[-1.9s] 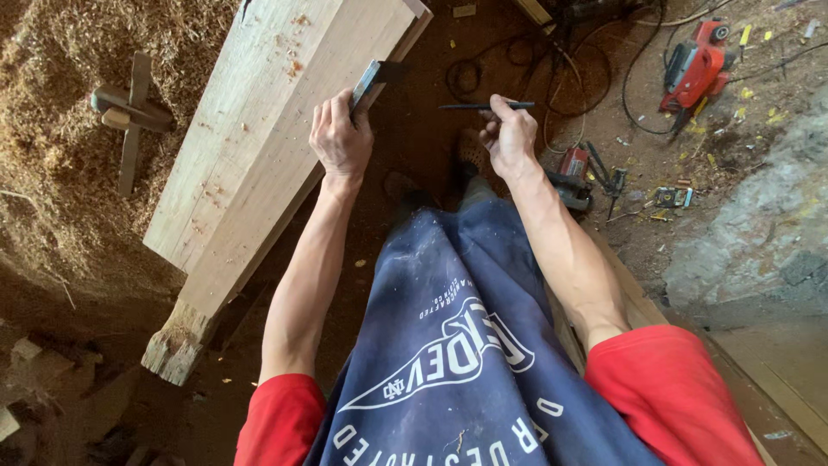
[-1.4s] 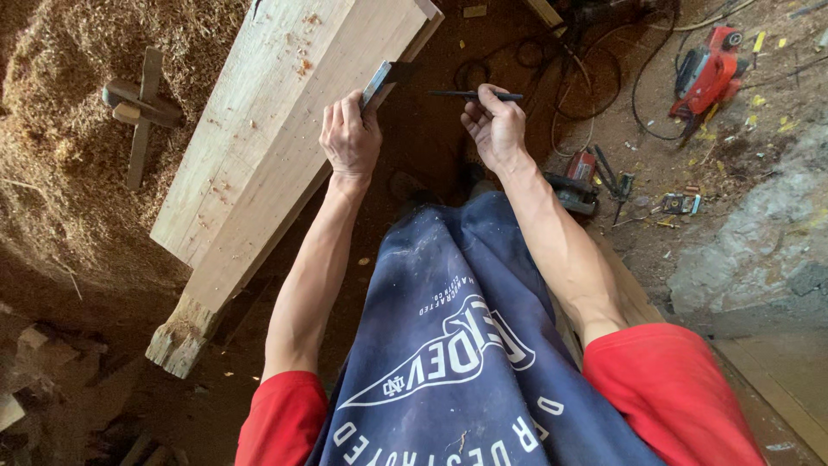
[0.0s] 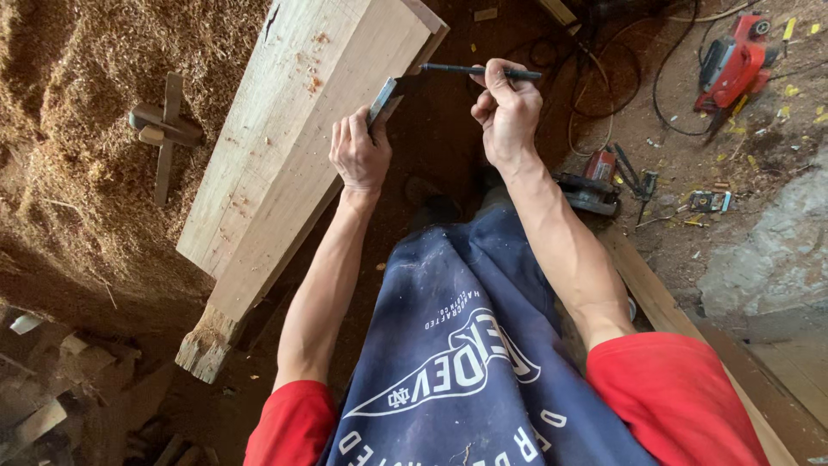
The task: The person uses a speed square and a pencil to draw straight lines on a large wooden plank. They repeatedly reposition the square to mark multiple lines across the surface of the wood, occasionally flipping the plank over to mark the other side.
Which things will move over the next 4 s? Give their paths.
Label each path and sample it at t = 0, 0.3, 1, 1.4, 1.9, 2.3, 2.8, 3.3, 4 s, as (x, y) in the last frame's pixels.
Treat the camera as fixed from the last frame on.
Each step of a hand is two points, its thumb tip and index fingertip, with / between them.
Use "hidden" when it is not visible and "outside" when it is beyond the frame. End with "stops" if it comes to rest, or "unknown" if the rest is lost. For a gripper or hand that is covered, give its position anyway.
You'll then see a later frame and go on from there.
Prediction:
metal try square with blue handle: (393, 87) (397, 86) (397, 85) (398, 86) (397, 82) (401, 82) (401, 104) (380, 165) (383, 162)
dark pencil: (480, 71) (485, 92) (470, 88) (462, 85) (467, 80) (503, 96) (525, 117) (538, 111) (530, 93)
left hand: (381, 114)/(367, 108) (381, 115)/(369, 105) (385, 112)/(370, 106) (384, 114)/(372, 106) (382, 112)/(370, 104) (386, 110)/(373, 102) (374, 134)/(366, 135) (361, 213)/(364, 213) (366, 207)/(370, 207)
right hand: (498, 62)/(490, 65) (501, 84)/(498, 86) (485, 79)/(481, 84) (474, 82)/(472, 86) (485, 71)/(477, 81) (520, 82)/(516, 89) (536, 106)/(533, 112) (543, 98)/(544, 106) (534, 83)/(529, 85)

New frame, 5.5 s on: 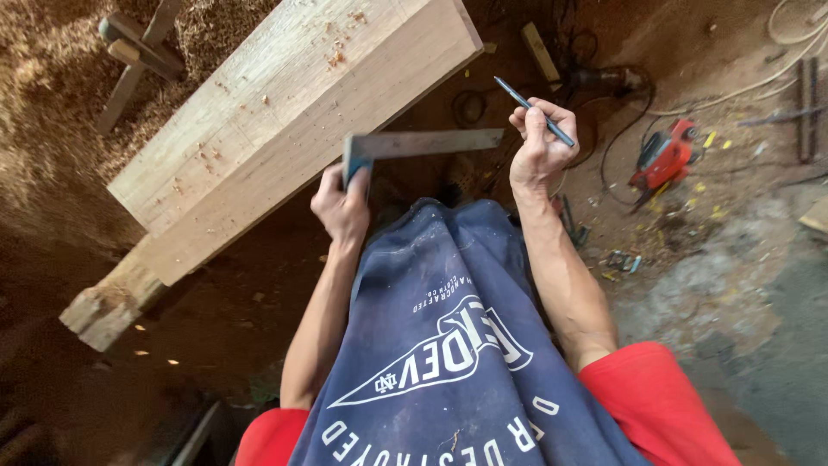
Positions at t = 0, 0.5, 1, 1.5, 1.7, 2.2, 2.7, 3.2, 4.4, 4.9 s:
metal try square with blue handle: (395, 145) (438, 54) (436, 50) (440, 55) (441, 55) (439, 56) (432, 112) (560, 127) (454, 55) (422, 79)
dark pencil: (534, 111) (538, 124) (506, 95) (489, 79) (484, 81) (509, 78) (550, 155) (585, 189) (510, 89) (484, 118)
left hand: (361, 169)/(355, 167) (415, 73)/(406, 68) (414, 71)/(403, 67) (419, 75)/(406, 69) (419, 75)/(407, 70) (419, 75)/(406, 69) (417, 131)/(407, 128) (505, 185)/(519, 168) (446, 147)/(454, 89) (405, 175)/(402, 147)
right hand: (537, 108)/(539, 103) (541, 120)/(543, 116) (516, 97)/(515, 93) (509, 84)/(503, 83) (502, 88)/(495, 88) (522, 78)/(515, 79) (568, 137)/(554, 147) (536, 180)/(561, 200) (472, 104)/(496, 108) (455, 120)/(479, 117)

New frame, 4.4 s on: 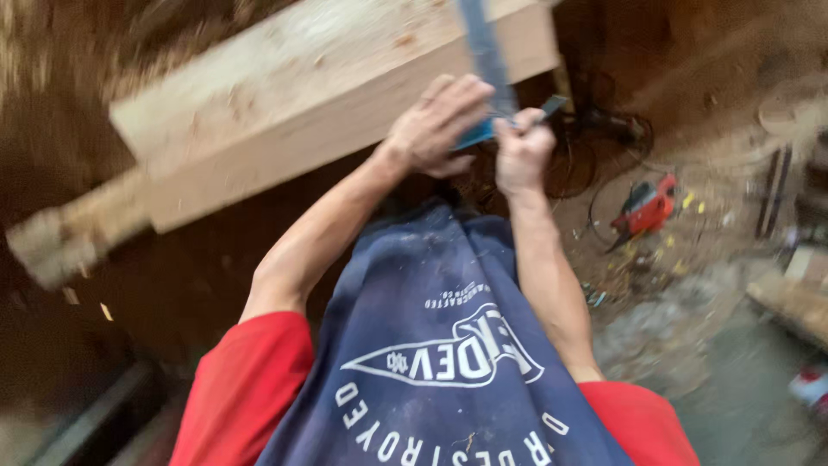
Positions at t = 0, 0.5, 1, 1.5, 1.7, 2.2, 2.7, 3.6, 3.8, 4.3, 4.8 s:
metal try square with blue handle: (493, 75) (459, 90) (370, 101) (283, 63) (284, 64) (274, 55) (433, 44) (454, 24) (452, 18) stops
dark pencil: (537, 118) (509, 139) (444, 132) (379, 75) (398, 73) (483, 35) (476, 91) (509, 70) (539, 91) (518, 38) (494, 28)
left hand: (466, 159)/(487, 107) (423, 177)/(428, 151) (359, 163)/(357, 149) (299, 111)/(279, 107) (304, 111)/(281, 108) (302, 104)/(281, 105) (421, 117)/(406, 88) (426, 102)/(450, 41) (427, 101)/(450, 43) (423, 108)/(449, 42) (423, 111)/(451, 45)
right hand: (498, 123)/(520, 132) (480, 135)/(504, 138) (430, 118)/(428, 133) (369, 74)/(363, 71) (385, 69)/(378, 68) (473, 26)/(470, 28) (436, 106)/(461, 113) (485, 75)/(485, 85) (550, 76)/(521, 86) (503, 26)/(501, 18) (484, 14)/(480, 12)

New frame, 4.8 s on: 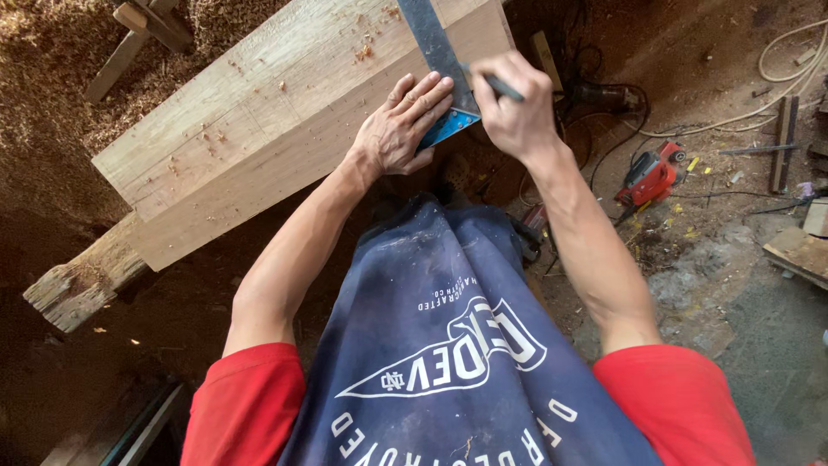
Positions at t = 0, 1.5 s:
dark pencil: (494, 83) (492, 65)
right hand: (483, 72)/(478, 69) (478, 60)/(478, 49)

